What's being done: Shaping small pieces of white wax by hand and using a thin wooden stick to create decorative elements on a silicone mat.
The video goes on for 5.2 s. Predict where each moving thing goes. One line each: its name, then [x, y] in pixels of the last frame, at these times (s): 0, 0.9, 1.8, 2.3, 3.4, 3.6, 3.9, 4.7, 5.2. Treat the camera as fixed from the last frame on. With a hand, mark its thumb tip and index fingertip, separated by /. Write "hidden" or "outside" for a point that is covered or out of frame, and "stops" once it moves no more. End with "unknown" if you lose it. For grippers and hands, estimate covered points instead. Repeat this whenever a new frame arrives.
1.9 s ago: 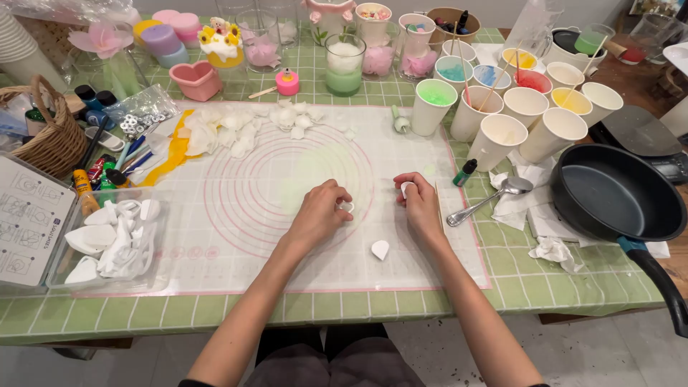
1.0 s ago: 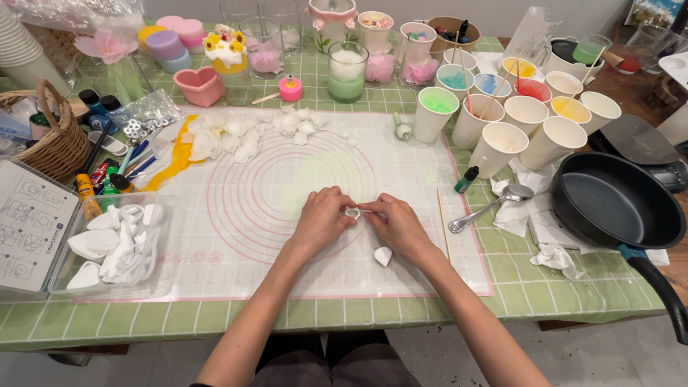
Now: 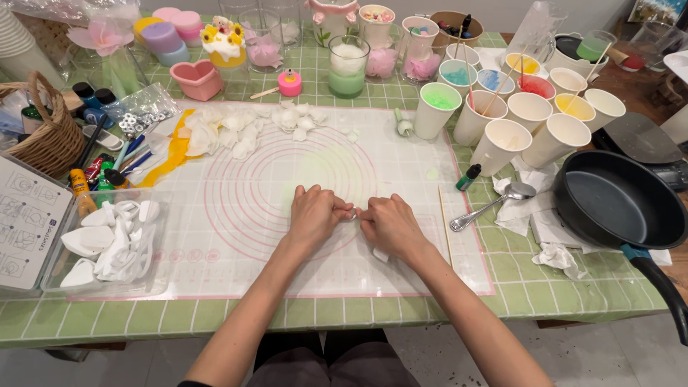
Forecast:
white petal-shaped ring cutter: [354, 215] hidden [353, 212] [363, 218] [370, 199] [375, 191] stops
white petal mold bottom half: hidden hidden [426, 209] [408, 209] [396, 217] [399, 208] [396, 209] [394, 208] [403, 211]
left hand: [352, 214]/[349, 209] [345, 212]/[346, 215] [348, 215]/[345, 212] [351, 211]/[354, 205] [359, 192]/[365, 193] [366, 188]/[374, 190] [372, 189]/[377, 188] [370, 190]/[379, 192] [367, 188]/[372, 189]
right hand: [365, 220]/[364, 223] [365, 230]/[371, 233] [408, 210]/[414, 204] [398, 213]/[403, 199] [369, 213]/[371, 187] [376, 200]/[379, 183] [376, 201]/[378, 176] [373, 201]/[376, 179] [382, 194]/[380, 183]

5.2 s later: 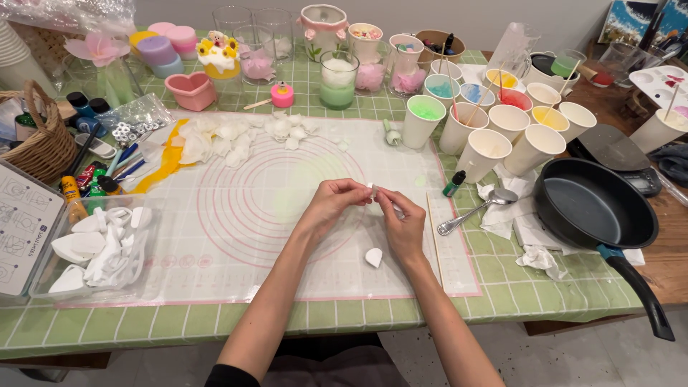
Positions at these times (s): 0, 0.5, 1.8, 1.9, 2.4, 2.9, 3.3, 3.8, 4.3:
white petal-shaped ring cutter: [371, 191] [380, 230] [378, 237] stops
white petal mold top half: [373, 257] [373, 257] [373, 257] [373, 257] [373, 257] [373, 257] [376, 242] [377, 197] [387, 188]
white petal mold bottom half: [399, 213] [401, 207] [379, 200] [378, 200] [376, 201] [377, 197] [383, 195] [387, 196] [390, 194]
thin white wax petal: [373, 192] [397, 183] [378, 198] [377, 198] [374, 199] [377, 194] [384, 192] hidden hidden
left hand: [364, 192]/[369, 192] [376, 239]/[371, 228] [373, 200]/[371, 199] [373, 198]/[370, 196] [371, 196]/[369, 191] [365, 211]/[366, 203] [379, 257]/[385, 235] [380, 207]/[390, 186] [394, 204]/[388, 166]
right hand: [379, 197]/[377, 187] [403, 187]/[394, 187] [389, 193]/[373, 185] [387, 195]/[371, 186] [382, 197]/[369, 186] [390, 193]/[377, 182] [398, 191]/[383, 182] [397, 192]/[383, 188] [393, 195]/[386, 179]

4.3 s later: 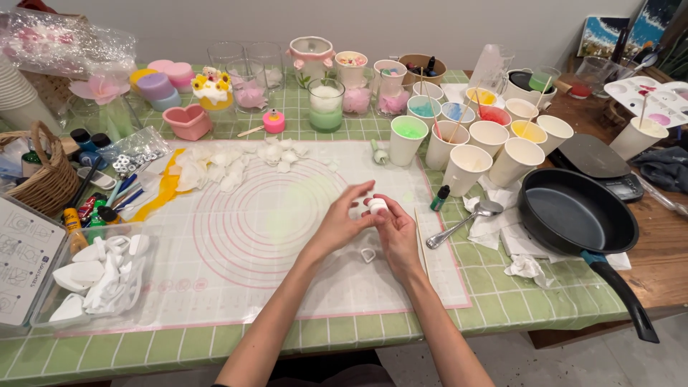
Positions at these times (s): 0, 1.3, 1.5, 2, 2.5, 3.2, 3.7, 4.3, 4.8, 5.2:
white petal mold top half: [377, 204] [376, 208] [374, 203] [374, 206] [354, 202] [353, 201] [364, 200] [374, 215] [382, 203] [373, 218]
white petal mold bottom half: [378, 210] [377, 212] [376, 209] [377, 208] [380, 205] [384, 219] [386, 220] [385, 223] [392, 218] [380, 227]
left hand: [382, 219]/[375, 183] [379, 208]/[381, 202] [376, 206]/[381, 197] [370, 206]/[373, 196] [353, 200]/[367, 196] [348, 192]/[353, 178] [355, 195]/[358, 184] [371, 206]/[368, 202] [352, 199]/[354, 193] [355, 201]/[357, 191]
right hand: [381, 210]/[374, 195] [378, 209]/[371, 202] [378, 207]/[372, 195] [385, 205]/[375, 196] [392, 202]/[381, 195] [367, 214]/[368, 204] [366, 213]/[373, 193] [366, 217]/[375, 201] [377, 208]/[376, 194] [360, 217]/[365, 212]

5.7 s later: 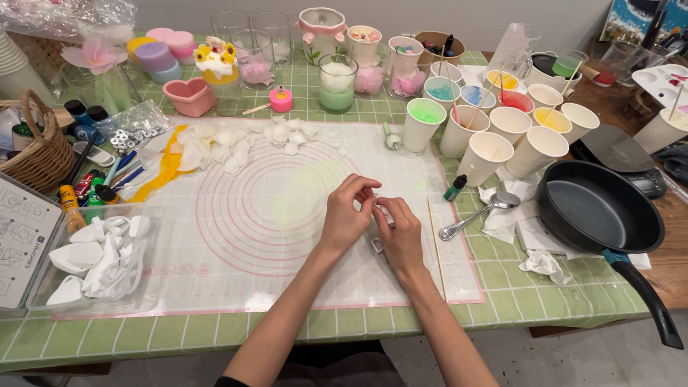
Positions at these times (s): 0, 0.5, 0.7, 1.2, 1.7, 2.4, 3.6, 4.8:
white petal-shaped ring cutter: [377, 245] [377, 245] [377, 245] [377, 245] [377, 245] [376, 239] [320, 225] [327, 221]
white petal mold top half: hidden hidden hidden hidden [392, 196] [406, 187] hidden hidden
white petal mold bottom half: [390, 223] hidden hidden hidden [398, 212] [408, 205] hidden hidden
thin white wax petal: [375, 197] [373, 198] [371, 198] [373, 196] [346, 145] [362, 151] stops
left hand: [371, 198]/[378, 185] [371, 199]/[376, 184] [370, 198]/[374, 181] [370, 195]/[371, 179] [346, 147]/[346, 133] [372, 238]/[379, 225] [322, 235]/[323, 219] [322, 226]/[321, 223]
right hand: [375, 209]/[376, 199] [374, 209]/[374, 200] [374, 209]/[374, 200] [375, 207]/[374, 200] [405, 193]/[393, 179] [418, 188]/[405, 184] [360, 236]/[359, 230] [339, 229]/[342, 234]

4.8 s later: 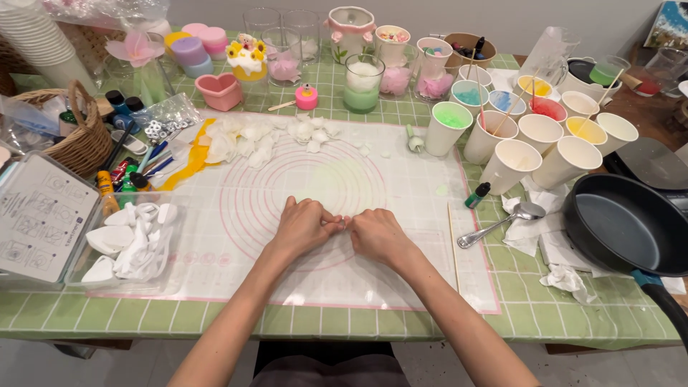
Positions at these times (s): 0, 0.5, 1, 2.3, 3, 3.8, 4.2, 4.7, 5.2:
white petal-shaped ring cutter: [346, 224] hidden hidden hidden [384, 194] [385, 191] [385, 191] [386, 190] [381, 187]
white petal mold bottom half: hidden hidden hidden [393, 238] [402, 203] [396, 202] [397, 203] [402, 201] [409, 208]
left hand: [341, 227]/[339, 224] [345, 225]/[341, 226] [343, 226]/[339, 226] [340, 230]/[343, 220] [370, 193]/[377, 190] [380, 187]/[386, 193] [380, 187]/[386, 195] [381, 189]/[387, 194] [383, 193]/[376, 182]
right hand: [357, 231]/[360, 236] [357, 230]/[358, 235] [359, 236]/[365, 243] [395, 233]/[381, 229] [392, 203]/[386, 184] [382, 202]/[384, 178] [382, 203]/[385, 178] [386, 200]/[394, 176] [390, 201]/[388, 194]

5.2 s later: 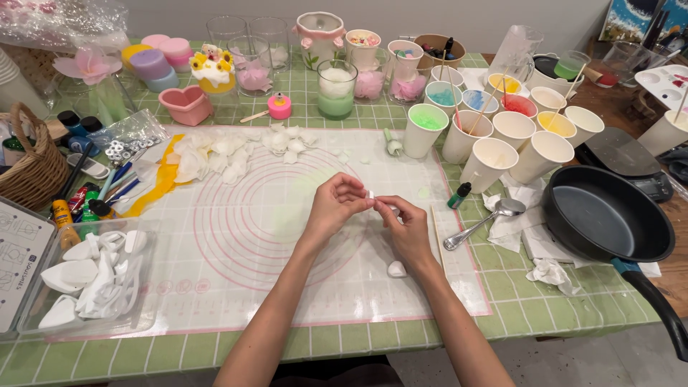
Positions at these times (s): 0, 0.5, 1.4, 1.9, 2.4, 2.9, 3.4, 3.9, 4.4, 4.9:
white petal-shaped ring cutter: [368, 195] [353, 192] [350, 202] [357, 201] [378, 226] [369, 211] [353, 196] [361, 198] stops
white petal mold top half: [397, 269] [397, 269] [397, 269] [397, 269] [397, 269] [384, 221] [370, 199] [375, 197] stops
white petal mold bottom half: [397, 213] [401, 207] [375, 205] [373, 206] [398, 187] [397, 189] [393, 196] [385, 198] stops
thin white wax petal: [372, 197] [381, 195] [375, 203] [373, 202] [398, 186] [397, 187] [392, 195] [385, 196] hidden hidden
left hand: [370, 200]/[362, 189] [347, 184]/[361, 183] [369, 205]/[365, 206] [369, 201]/[363, 200] [394, 250]/[380, 232] [384, 231]/[380, 213] [374, 205]/[357, 193] [379, 205]/[366, 189] [380, 204]/[366, 190] [378, 210]/[366, 193]
right hand: [377, 207]/[374, 201] [386, 199]/[381, 204] [386, 201]/[371, 195] [378, 205]/[371, 194] [408, 189]/[400, 177] [411, 188]/[401, 177] [404, 191]/[395, 182] [401, 193]/[385, 187] [392, 196]/[380, 189] [390, 201]/[383, 189]

